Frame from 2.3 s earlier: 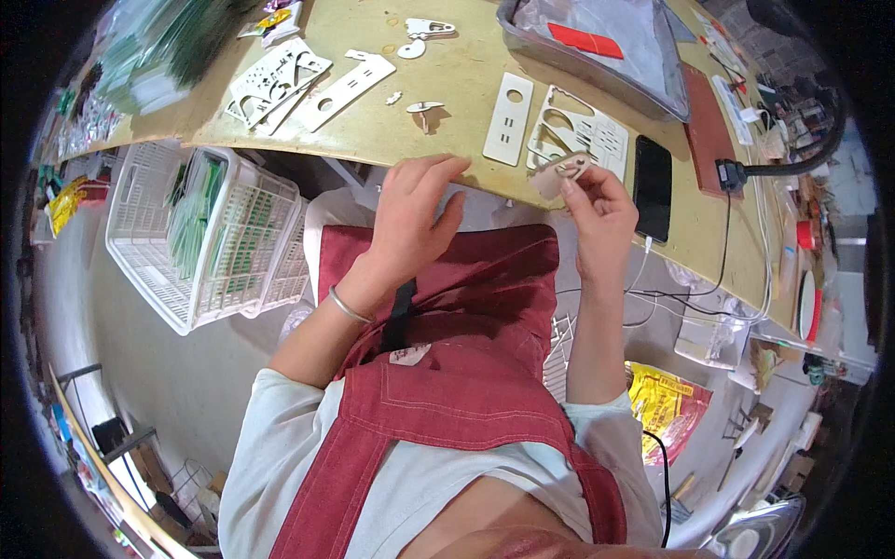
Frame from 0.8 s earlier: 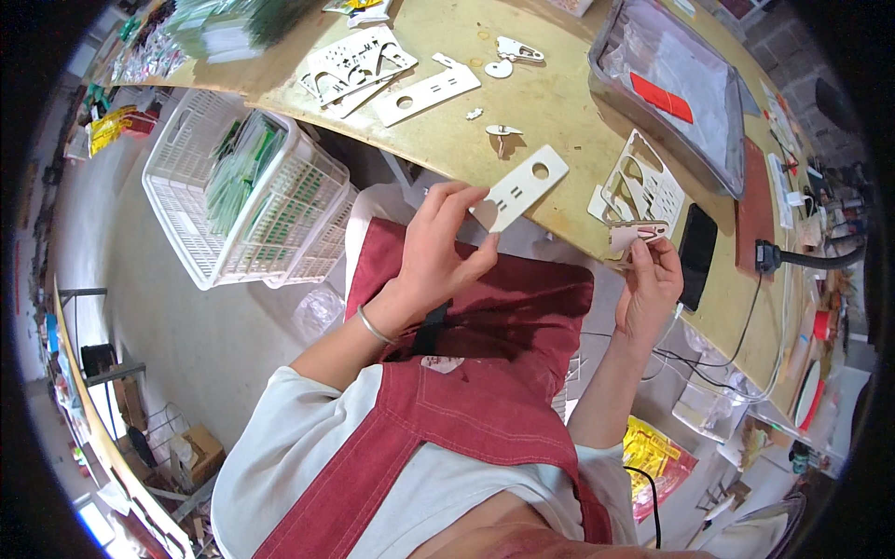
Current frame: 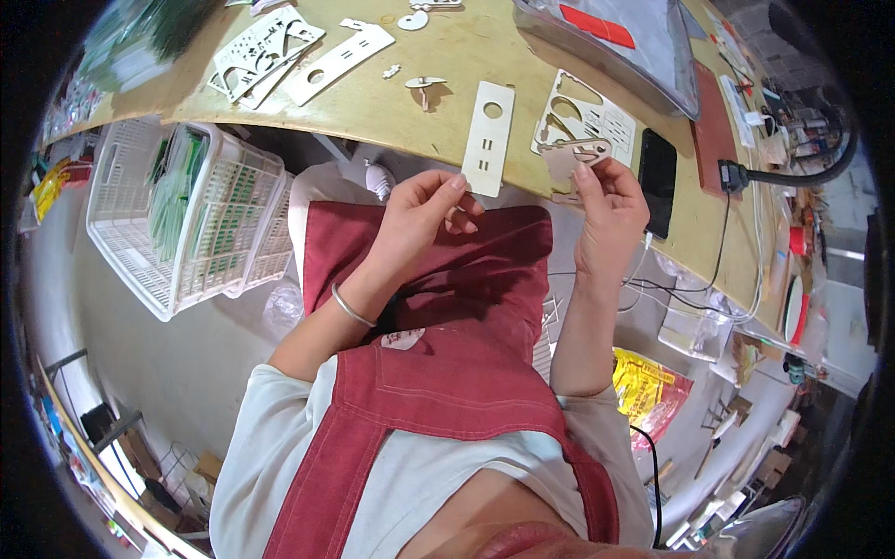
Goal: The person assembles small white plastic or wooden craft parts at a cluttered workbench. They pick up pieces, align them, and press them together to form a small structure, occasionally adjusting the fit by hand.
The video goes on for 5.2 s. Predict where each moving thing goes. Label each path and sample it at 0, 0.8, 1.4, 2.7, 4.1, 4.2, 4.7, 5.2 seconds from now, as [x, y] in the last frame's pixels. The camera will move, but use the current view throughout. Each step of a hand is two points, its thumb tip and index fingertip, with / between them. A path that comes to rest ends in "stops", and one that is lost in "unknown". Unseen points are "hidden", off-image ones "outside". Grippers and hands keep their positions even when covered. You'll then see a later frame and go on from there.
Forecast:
rectangular wooden base plate with round hole and slots: [488, 138] [491, 150] [477, 156] [486, 171] [477, 151] [477, 152] [478, 155] [483, 158]
triangular wooden bracket with lever arm: [572, 158] [564, 163] [553, 173] [472, 207] [479, 197] [478, 199] [477, 204] [480, 207]
left hand: [459, 181]/[470, 192] [479, 179]/[489, 184] [426, 170]/[445, 167] [442, 176]/[452, 179] [438, 201]/[446, 173] [438, 201]/[446, 173] [433, 200]/[441, 174] [434, 207]/[444, 179]
right hand: [581, 166]/[588, 155] [580, 163]/[578, 161] [569, 174]/[567, 171] [495, 233]/[478, 211] [464, 232]/[493, 187] [464, 233]/[493, 188] [464, 238]/[493, 194] [465, 243]/[497, 194]

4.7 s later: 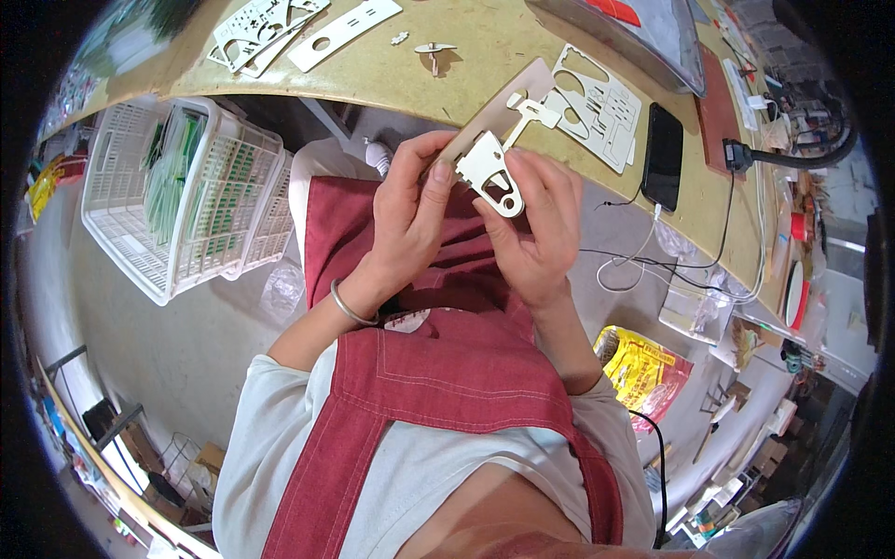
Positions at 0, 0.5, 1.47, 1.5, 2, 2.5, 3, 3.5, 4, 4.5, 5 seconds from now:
rectangular wooden base plate with round hole and slots: [491, 117] [496, 119] [494, 122] [494, 122] [492, 123] [492, 123] [487, 123] [486, 124] [473, 130] [471, 129] [455, 120]
triangular wooden bracket with lever arm: [491, 166] [494, 169] [494, 173] [494, 174] [494, 170] [497, 165] [499, 163] [476, 163] [443, 165] [452, 172] [450, 171]
left hand: [443, 163]/[451, 139] [446, 170]/[455, 143] [445, 171]/[451, 140] [445, 172]/[451, 140] [447, 173]/[454, 140] [449, 173]/[460, 136] [454, 174]/[461, 133] [484, 211]/[467, 125] [386, 161]/[444, 137] [417, 193]/[454, 143] [447, 219]/[440, 132]
right hand: [476, 202]/[508, 155] [478, 206]/[512, 156] [486, 207]/[513, 161] [486, 206]/[513, 160] [487, 202]/[509, 157] [485, 196]/[508, 152] [485, 189]/[508, 148] [479, 206]/[479, 158] [467, 221]/[512, 148] [480, 203]/[493, 161] [488, 200]/[509, 153]

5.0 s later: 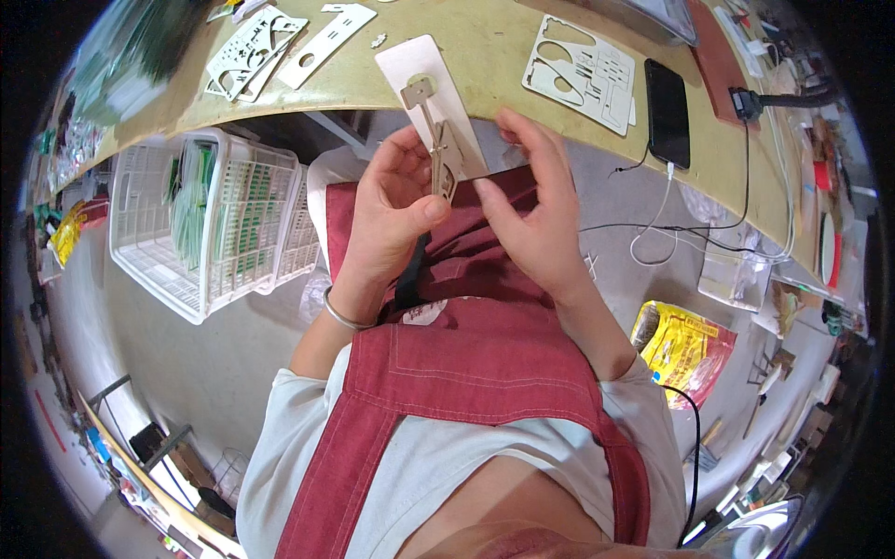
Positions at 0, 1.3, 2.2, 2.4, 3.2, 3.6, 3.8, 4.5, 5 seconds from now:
rectangular wooden base plate with round hole and slots: [438, 108] [455, 139] [450, 139] [447, 135] [481, 136] [495, 134] [494, 135] [490, 124] [473, 138]
triangular wooden bracket with lever arm: [442, 158] [458, 189] [430, 177] [433, 179] [484, 178] [496, 169] [496, 172] [491, 160] [477, 172]
left hand: [440, 203]/[431, 123] [469, 244]/[436, 144] [368, 184]/[427, 154] [387, 195]/[434, 148] [509, 235]/[459, 129] [510, 224]/[465, 142] [510, 221]/[471, 146] [492, 200]/[465, 145] [440, 147]/[434, 102]
right hand: [487, 181]/[498, 131] [474, 242]/[465, 182] [467, 214]/[473, 160] [460, 217]/[472, 156] [507, 217]/[485, 145] [524, 192]/[502, 146] [525, 195]/[502, 147] [495, 188]/[498, 127] [463, 217]/[491, 129]

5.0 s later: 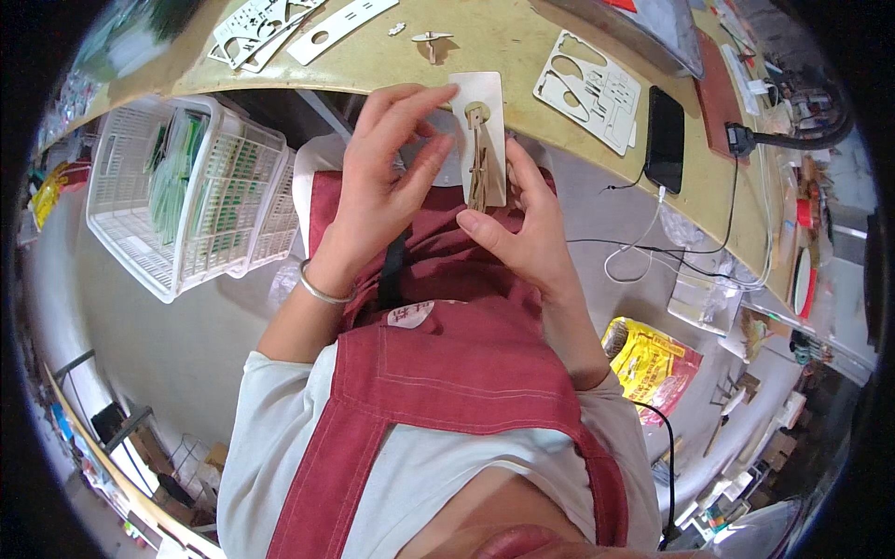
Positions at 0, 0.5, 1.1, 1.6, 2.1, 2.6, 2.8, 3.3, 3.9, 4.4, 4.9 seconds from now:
rectangular wooden base plate with round hole and slots: [480, 138] [470, 152] [471, 169] [477, 167] [468, 173] [476, 182] [479, 184] [477, 183] [479, 181] [479, 180] [476, 159]
triangular wooden bracket with lever arm: [478, 173] [466, 186] [467, 215] [470, 216] [470, 222] [501, 203] [507, 206] [511, 204] [501, 201] [500, 204] [505, 176]
left hand: [448, 143]/[450, 97] [442, 142]/[451, 113] [452, 156]/[455, 130] [446, 149]/[436, 112] [451, 145]/[460, 137] [451, 153]/[463, 150] [453, 155]/[465, 149] [453, 154]/[462, 140] [444, 150]/[447, 136] [441, 152]/[445, 139] [435, 131]/[436, 114]
right hand: [461, 216]/[496, 132] [452, 233]/[475, 148] [485, 176]/[470, 195] [486, 179]/[470, 195] [484, 182]/[461, 197] [511, 176]/[465, 181] [510, 179]/[469, 181] [514, 179]/[475, 179] [522, 174]/[475, 180] [536, 173]/[479, 179] [555, 166]/[508, 151]

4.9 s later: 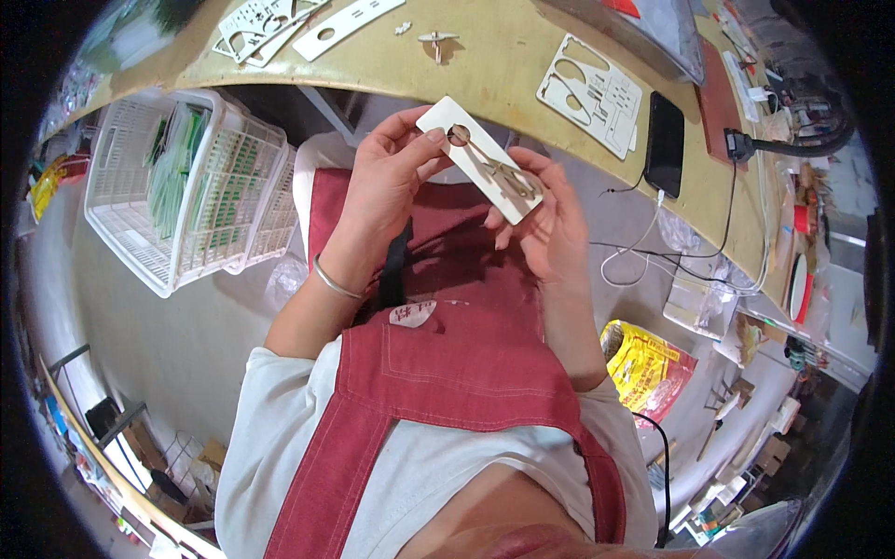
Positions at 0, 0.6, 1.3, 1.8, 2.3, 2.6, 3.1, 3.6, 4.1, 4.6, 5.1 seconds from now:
rectangular wooden base plate with round hole and slots: [480, 159] [475, 96] [475, 86] stops
triangular wooden bracket with lever arm: [508, 176] [505, 98] [504, 83] stops
left hand: [440, 130]/[441, 113] [423, 85]/[419, 61] [425, 79]/[424, 58] [408, 48]/[427, 26] [421, 77]/[431, 62] [427, 66]/[439, 49] [432, 64]/[446, 39] [430, 72]/[443, 48] [426, 65]/[437, 35] [416, 57]/[426, 29] [444, 66]/[459, 32]
right hand: [557, 168]/[511, 152] [540, 100]/[541, 84] [528, 97]/[527, 84] [523, 101]/[523, 94] [517, 106]/[522, 92] [517, 106]/[523, 92] [515, 108]/[521, 92] [515, 106]/[523, 90] [515, 107]/[522, 92] stops

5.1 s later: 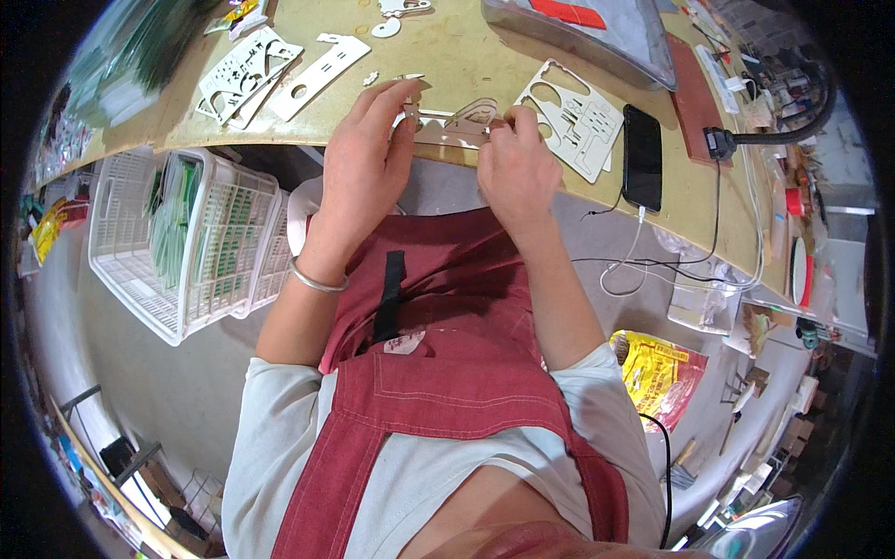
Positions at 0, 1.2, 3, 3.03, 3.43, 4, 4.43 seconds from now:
rectangular wooden base plate with round hole and slots: [442, 131] [456, 144] [477, 148] [477, 148] [449, 157] [440, 140] [439, 137]
triangular wooden bracket with lever arm: [471, 119] [478, 129] [490, 143] [491, 142] [477, 135] [475, 125] [471, 123]
left hand: [409, 118]/[419, 83] [427, 151]/[428, 129] [446, 160]/[450, 131] [446, 160]/[450, 131] [398, 156]/[397, 137] [384, 138]/[380, 123] [397, 116]/[397, 104]
right hand: [488, 142]/[494, 133] [503, 156]/[487, 116] [506, 160]/[489, 120] [505, 160]/[489, 120] [504, 158]/[492, 120] [498, 147]/[494, 122] [491, 143]/[490, 123]

